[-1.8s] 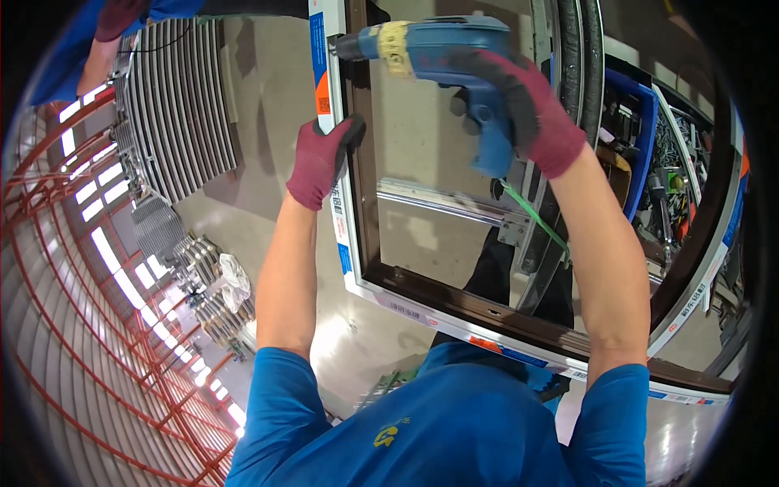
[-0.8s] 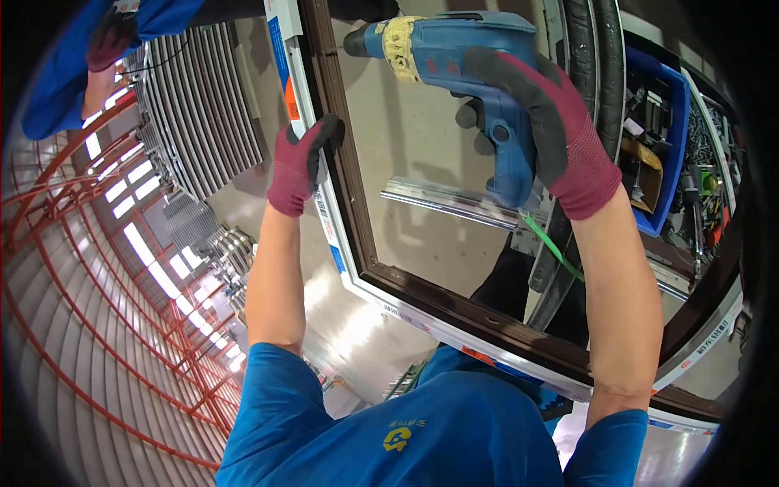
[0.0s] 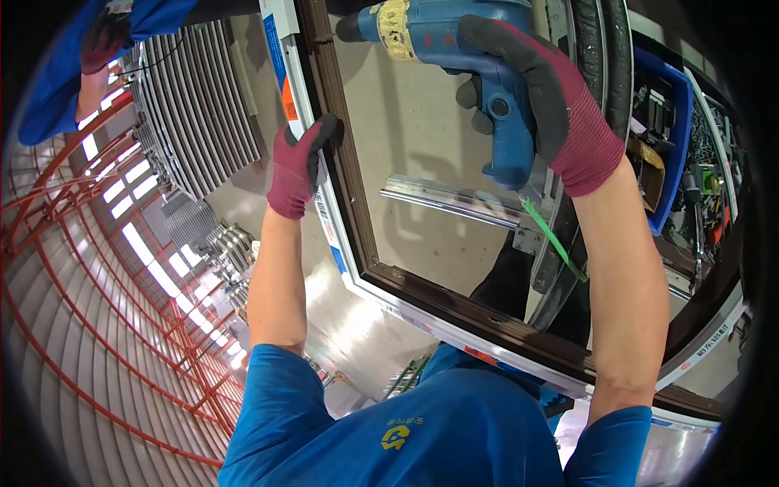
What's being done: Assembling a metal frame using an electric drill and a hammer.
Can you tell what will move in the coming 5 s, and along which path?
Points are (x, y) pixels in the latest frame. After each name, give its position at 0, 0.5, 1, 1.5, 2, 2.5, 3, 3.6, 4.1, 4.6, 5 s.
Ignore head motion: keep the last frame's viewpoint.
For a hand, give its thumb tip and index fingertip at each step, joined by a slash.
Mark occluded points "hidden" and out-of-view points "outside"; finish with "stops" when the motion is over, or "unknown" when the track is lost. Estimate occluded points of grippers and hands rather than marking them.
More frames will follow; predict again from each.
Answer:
blue electric drill: (465, 51) (466, 45) (454, 45) (455, 46) (451, 47) (520, 64) (690, 197) (663, 111) (653, 148) stops
left hand: (324, 124)/(330, 131) (325, 121)/(332, 127) (325, 118)/(333, 125) (326, 118)/(332, 125) (326, 120)/(329, 127) (324, 116)/(332, 122) (334, 98)/(341, 105) (339, 94)/(327, 78) (345, 196)/(315, 184) (343, 197)/(296, 191) (407, 226)/(348, 218)
right hand: (470, 29)/(462, 48) (474, 12)/(466, 36) (449, 19)/(453, 45) (469, 9)/(457, 35) (438, 21)/(440, 42) (540, 43)/(511, 57) (707, 236)/(685, 182) (652, 124)/(638, 124) (640, 374)/(685, 361) (648, 360)/(677, 330) (631, 361)/(669, 320)

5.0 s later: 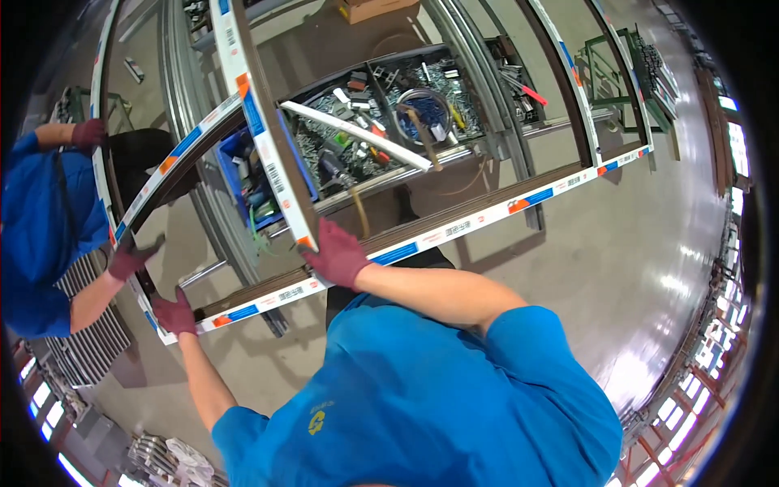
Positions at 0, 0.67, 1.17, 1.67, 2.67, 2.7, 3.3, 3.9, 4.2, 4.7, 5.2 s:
large metal window frame: (353, 97) (364, 78) (361, 41) (346, 41) (352, 84) (349, 85) (312, 67) (339, 73) (330, 101) (332, 129) (332, 129)
left hand: (181, 285)/(154, 291) (295, 218)/(279, 212) (301, 218)/(286, 211) (281, 225)/(264, 218) (213, 241)/(198, 236) (212, 244)/(197, 240) (242, 248)/(230, 244) (248, 262)/(228, 263) (247, 272)/(223, 268) (358, 248)/(333, 232) (377, 188)/(358, 175)
right hand: (304, 253)/(325, 217) (382, 196)/(384, 166) (566, 102)/(580, 92) (563, 107)/(567, 98) (535, 108)/(543, 95) (532, 106)/(539, 92) (538, 115)/(544, 105) (543, 110)/(552, 101) (482, 92)/(489, 72) (376, 165)/(373, 148) (429, 123)/(433, 115)

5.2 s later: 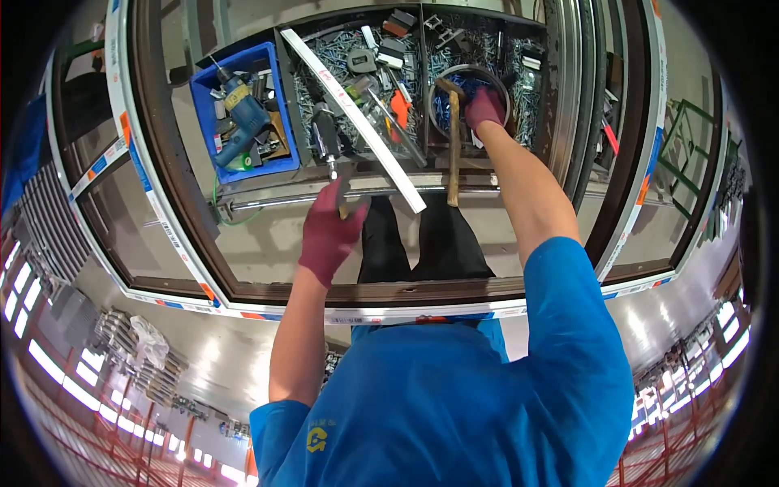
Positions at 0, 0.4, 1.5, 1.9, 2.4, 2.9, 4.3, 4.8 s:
black and silver pneumatic screwdriver: (324, 131) (324, 131) (324, 131) (324, 131) (337, 117) (256, 191) (241, 160) (234, 72)
blue screw: hidden hidden hidden hidden hidden hidden (127, 168) (155, 104)
left hand: (366, 203)/(348, 176) (362, 229)/(347, 202) (372, 231)/(358, 202) (350, 197)/(361, 186) (238, 250)/(256, 229) (147, 243)/(163, 219) (149, 193)/(150, 161) (138, 159)/(153, 162)
right hand: (474, 105)/(482, 96) (476, 106)/(482, 98) (484, 96)/(492, 89) (366, 201)/(346, 155) (328, 142)/(351, 121) (287, 243)/(279, 180) (275, 208)/(262, 128) (267, 88)/(255, 51)

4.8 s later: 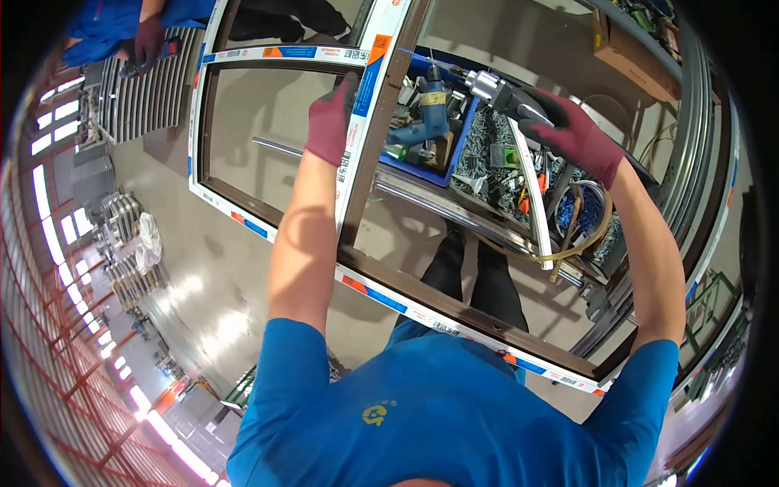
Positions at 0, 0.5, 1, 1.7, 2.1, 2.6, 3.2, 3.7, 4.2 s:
black and silver pneumatic screwdriver: (505, 97) (486, 102) (480, 97) (474, 91) (465, 88) (470, 95) (471, 94) (467, 85) (461, 81)
blue screw: (420, 57) (399, 69) (396, 68) (397, 67) (398, 63) (397, 69) (398, 68) (394, 66) hidden
left hand: (346, 81)/(353, 95) (361, 61)/(364, 77) (363, 62)/(361, 74) (364, 59)/(359, 79) (366, 59)/(364, 71) (364, 61)/(363, 79) (369, 57)/(363, 75) (365, 56)/(363, 75) (369, 54)/(368, 71)
right hand: (530, 133)/(523, 95) (511, 132)/(503, 99) (506, 127)/(495, 94) (499, 120)/(489, 76) (489, 122)/(481, 78) (496, 130)/(489, 83) (498, 127)/(488, 80) (495, 116)/(485, 68) (489, 115)/(480, 67)

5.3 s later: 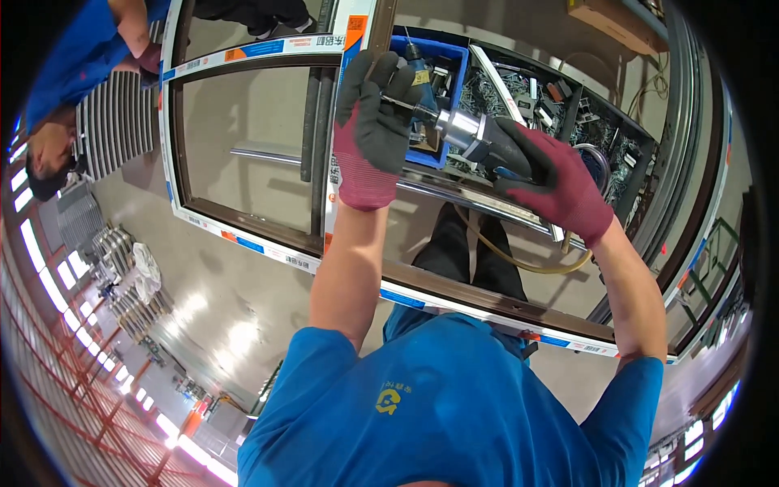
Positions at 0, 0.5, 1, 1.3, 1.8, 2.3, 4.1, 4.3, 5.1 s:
black and silver pneumatic screwdriver: (487, 141) (491, 118) (488, 84) (476, 79) (480, 74) (469, 64) (509, 144) (509, 144) hidden
long white strip: hidden hidden hidden hidden hidden hidden outside outside (681, 160)
left hand: (361, 85)/(363, 54) (403, 68)/(402, 54) (414, 51)/(415, 39) (404, 51)/(407, 38) (406, 48)/(410, 40) (325, 37)/(320, 27) outside (413, 126)/(400, 119) (531, 275)/(526, 249)
right hand: (515, 193)/(510, 124) (521, 167)/(514, 108) (511, 127)/(507, 73) (503, 118)/(496, 68) (506, 108)/(497, 60) (498, 97)/(484, 49) (494, 204)/(506, 176) (482, 171)/(487, 145) unknown

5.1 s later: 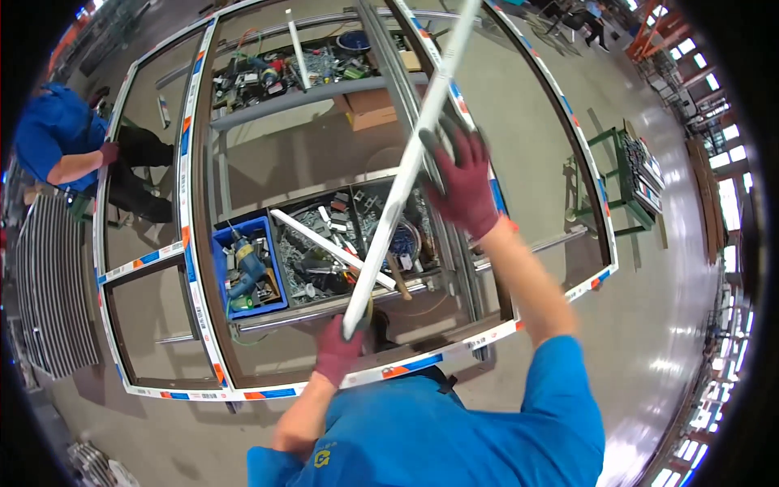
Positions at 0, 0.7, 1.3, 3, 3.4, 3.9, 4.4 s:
long white strip: (411, 164) (544, 318) (624, 211) (312, 54) stops
left hand: (361, 331)/(346, 317) (337, 337)/(340, 319) (593, 271)/(581, 276) (557, 138)/(549, 143) (566, 144)/(555, 148) (571, 157)/(564, 154) (608, 197)/(602, 201)
right hand: (427, 182)/(429, 134) (631, 305)/(651, 288) (613, 360)/(619, 349) (600, 181)/(591, 175) (560, 100)/(550, 77) (531, 77)/(518, 67) (553, 88)/(543, 78)

